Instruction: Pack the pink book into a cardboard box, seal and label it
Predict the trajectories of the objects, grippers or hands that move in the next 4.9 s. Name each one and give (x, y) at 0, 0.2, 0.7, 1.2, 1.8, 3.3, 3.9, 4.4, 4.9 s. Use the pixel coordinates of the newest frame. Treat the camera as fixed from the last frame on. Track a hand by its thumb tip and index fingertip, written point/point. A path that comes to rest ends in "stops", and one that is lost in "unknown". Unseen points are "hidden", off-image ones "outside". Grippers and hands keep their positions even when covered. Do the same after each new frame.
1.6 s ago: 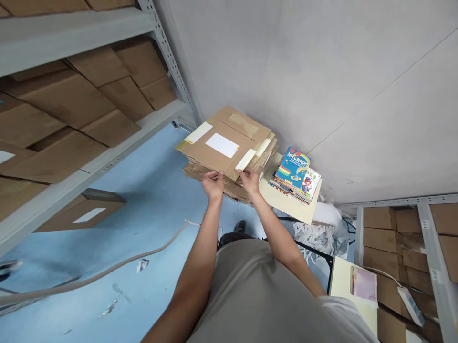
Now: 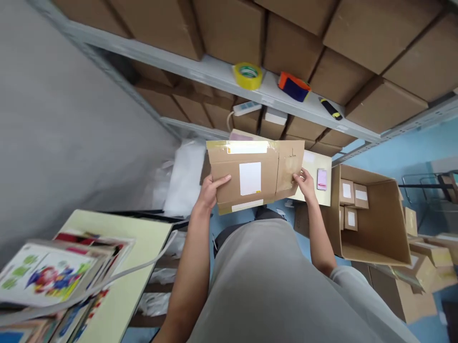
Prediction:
small cardboard box with white labels: (255, 174) (272, 161) (280, 164) (282, 163) (284, 169) (280, 168) (281, 167) (283, 171) (284, 172)
left hand: (231, 177)/(227, 172) (253, 155)/(245, 152) (262, 156)/(261, 152) (265, 154)/(264, 156) (277, 175)/(270, 165) (271, 155)/(269, 160) (271, 156)/(267, 157) (274, 156)/(269, 155) (273, 160)/(271, 158)
right hand: (294, 174)/(297, 168) (305, 166)/(307, 165) (305, 174)/(305, 171) (307, 165)/(304, 165) (302, 169)/(299, 168) (300, 165)/(296, 165) (300, 161)/(295, 167) (301, 173)/(302, 177) (302, 171)/(300, 171)

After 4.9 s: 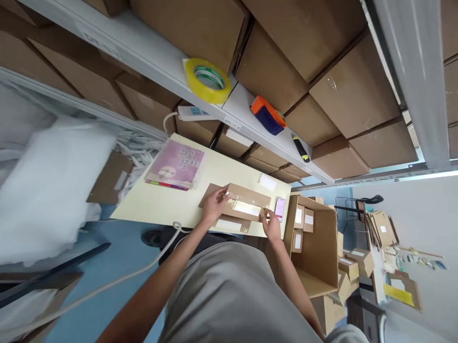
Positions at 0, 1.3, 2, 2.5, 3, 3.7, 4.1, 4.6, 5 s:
orange and blue tape dispenser: (268, 115) (258, 187) (254, 206) (251, 216) (251, 217) (267, 204) (259, 201) (257, 203) (256, 204)
left hand: (230, 194)/(227, 190) (252, 208)/(247, 203) (251, 203)/(249, 194) (254, 207)/(244, 206) (252, 209)/(242, 208) (230, 193)/(224, 194) (223, 193)/(221, 194) (221, 194)/(218, 196) (229, 195)/(221, 198)
right hand: (264, 213)/(260, 210) (257, 203)/(252, 193) (253, 221)/(249, 208) (253, 231)/(249, 217) (253, 229)/(250, 219) (270, 213)/(275, 215) (261, 209)/(268, 209) (256, 207)/(265, 211) (252, 211)/(262, 211)

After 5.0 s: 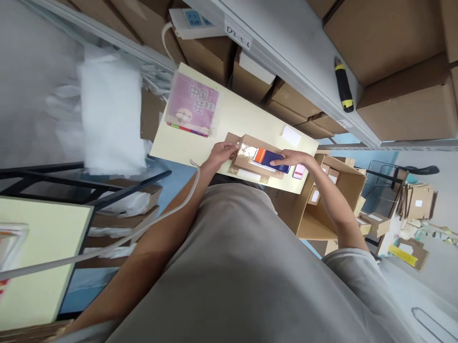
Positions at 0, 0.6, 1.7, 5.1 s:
small cardboard box with white labels: (256, 160) (256, 160) (256, 160) (257, 148)
orange and blue tape dispenser: (271, 160) (272, 162) (311, 178) (288, 175)
left hand: (244, 145)/(237, 147) (248, 151)/(242, 148) (248, 149)/(246, 150) (223, 137)/(221, 131)
right hand: (265, 167)/(277, 168) (264, 173)/(277, 172) (304, 186)/(310, 185) (278, 167)/(278, 162)

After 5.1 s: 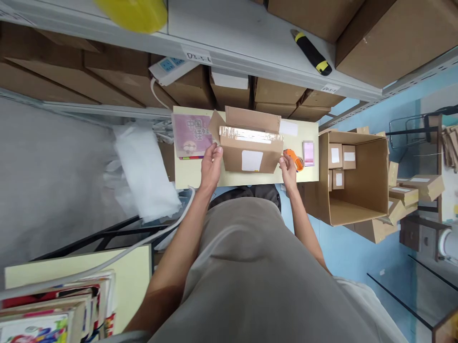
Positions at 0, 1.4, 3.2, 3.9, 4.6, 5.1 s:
small cardboard box with white labels: (249, 143) (248, 160) (255, 147) (252, 144) (255, 167) (249, 154)
pink book: (192, 135) (192, 135) hidden (170, 128) (251, 141) (252, 137)
left hand: (220, 147)/(219, 144) (233, 179)/(235, 175) unknown
right hand: (280, 156)/(281, 153) (279, 172)/(284, 164) (269, 163)/(274, 157) (259, 152)/(261, 146) (257, 137)/(258, 137) (273, 137)/(257, 126)

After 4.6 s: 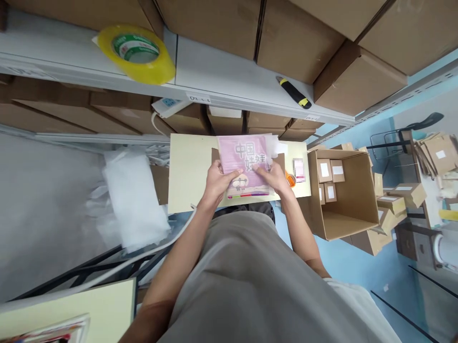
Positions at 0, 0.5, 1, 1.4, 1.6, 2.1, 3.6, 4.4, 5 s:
small cardboard box with white labels: (250, 190) (244, 176) (246, 172) (248, 177) (248, 175) (251, 173) (249, 177) (246, 177) (251, 176)
orange and blue tape dispenser: (290, 179) (290, 179) (290, 179) (290, 179) (290, 179) (290, 179) (290, 179) (287, 169) (286, 173)
pink book: (245, 165) (247, 161) (244, 169) (242, 174) (249, 174) (249, 174) hidden hidden hidden
left hand: (244, 170)/(229, 163) (236, 187)/(232, 181) (234, 189)/(232, 182) (233, 189)/(231, 180) (231, 188)/(223, 172) (238, 189)/(228, 163) (228, 177)/(222, 172) (230, 181)/(217, 175) (237, 176)/(232, 172)
right hand: (251, 163)/(252, 161) (266, 160)/(251, 152) unknown

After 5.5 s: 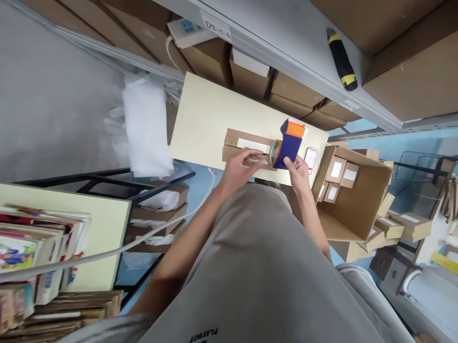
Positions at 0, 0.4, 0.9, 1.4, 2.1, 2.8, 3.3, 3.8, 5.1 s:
orange and blue tape dispenser: (288, 144) (246, 140) (207, 154) (222, 162) (239, 166) (249, 152) (250, 151) (253, 152) hidden
left hand: (263, 158)/(261, 154) (242, 164)/(244, 160) (199, 147)/(207, 132) (203, 149)/(210, 149) (215, 146)/(215, 149) (217, 142)/(217, 142) (229, 142)/(228, 144) (231, 145)/(229, 144) (225, 145)/(223, 145)
right hand: (284, 157)/(282, 155) (243, 157)/(245, 154) (215, 172)/(227, 169) (225, 178)/(232, 175) (239, 175)/(257, 180) (247, 157)/(268, 162) (247, 157)/(265, 161) (251, 160)/(266, 161) unknown

